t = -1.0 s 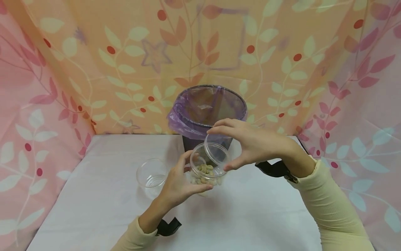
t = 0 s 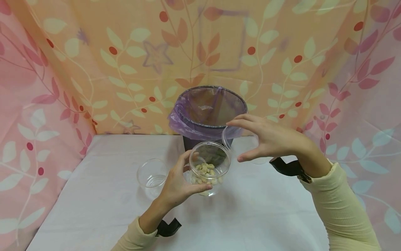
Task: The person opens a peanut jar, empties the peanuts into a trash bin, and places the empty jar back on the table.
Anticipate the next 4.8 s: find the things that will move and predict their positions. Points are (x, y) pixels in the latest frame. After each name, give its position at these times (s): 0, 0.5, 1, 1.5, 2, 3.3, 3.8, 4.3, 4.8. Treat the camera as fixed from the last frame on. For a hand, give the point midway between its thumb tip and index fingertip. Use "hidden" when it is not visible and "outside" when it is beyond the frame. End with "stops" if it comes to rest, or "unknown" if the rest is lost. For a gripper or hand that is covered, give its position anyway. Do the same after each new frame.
clear round jar lid: (241, 142) (245, 141) (251, 142) (257, 147) (259, 152) (259, 169) (262, 172) (265, 174) (266, 176)
right hand: (231, 142) (236, 142) (242, 141) (247, 145) (250, 150) (253, 164) (256, 170) (258, 173) (259, 174)

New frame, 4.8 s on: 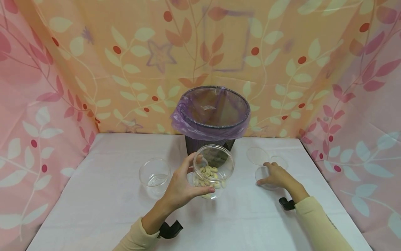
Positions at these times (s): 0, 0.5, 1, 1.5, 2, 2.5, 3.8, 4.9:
right hand: (261, 175) (261, 176) (262, 174) (267, 156) (270, 137) (266, 123) (246, 107) (247, 106)

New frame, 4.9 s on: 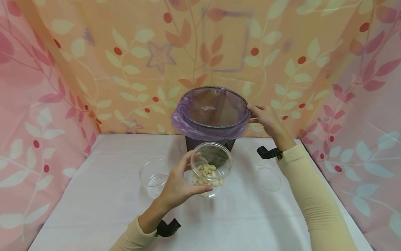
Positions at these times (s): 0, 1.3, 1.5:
clear plastic peanut jar: (210, 168) (191, 142) (185, 133)
bunch of peanuts: (207, 175) (190, 153) (187, 146)
left hand: (205, 169) (182, 142) (176, 130)

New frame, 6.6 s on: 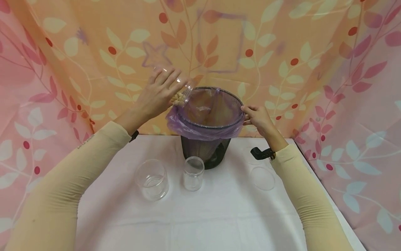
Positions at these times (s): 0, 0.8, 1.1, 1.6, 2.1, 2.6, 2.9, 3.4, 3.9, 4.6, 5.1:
clear plastic peanut jar: (174, 87) (179, 88) (184, 88) (186, 91) (183, 90) (179, 88) (176, 88) (173, 89) (172, 90) (168, 88) (167, 95)
left hand: (178, 89) (182, 87) (184, 91) (186, 94) (185, 92) (182, 88) (181, 87) (178, 91) (175, 93) (163, 90) (160, 99)

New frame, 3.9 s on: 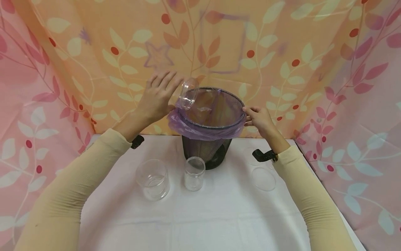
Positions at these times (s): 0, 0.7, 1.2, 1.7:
clear plastic peanut jar: (174, 90) (170, 88) (170, 95) (185, 117)
left hand: (176, 93) (165, 90) (162, 99) (178, 123)

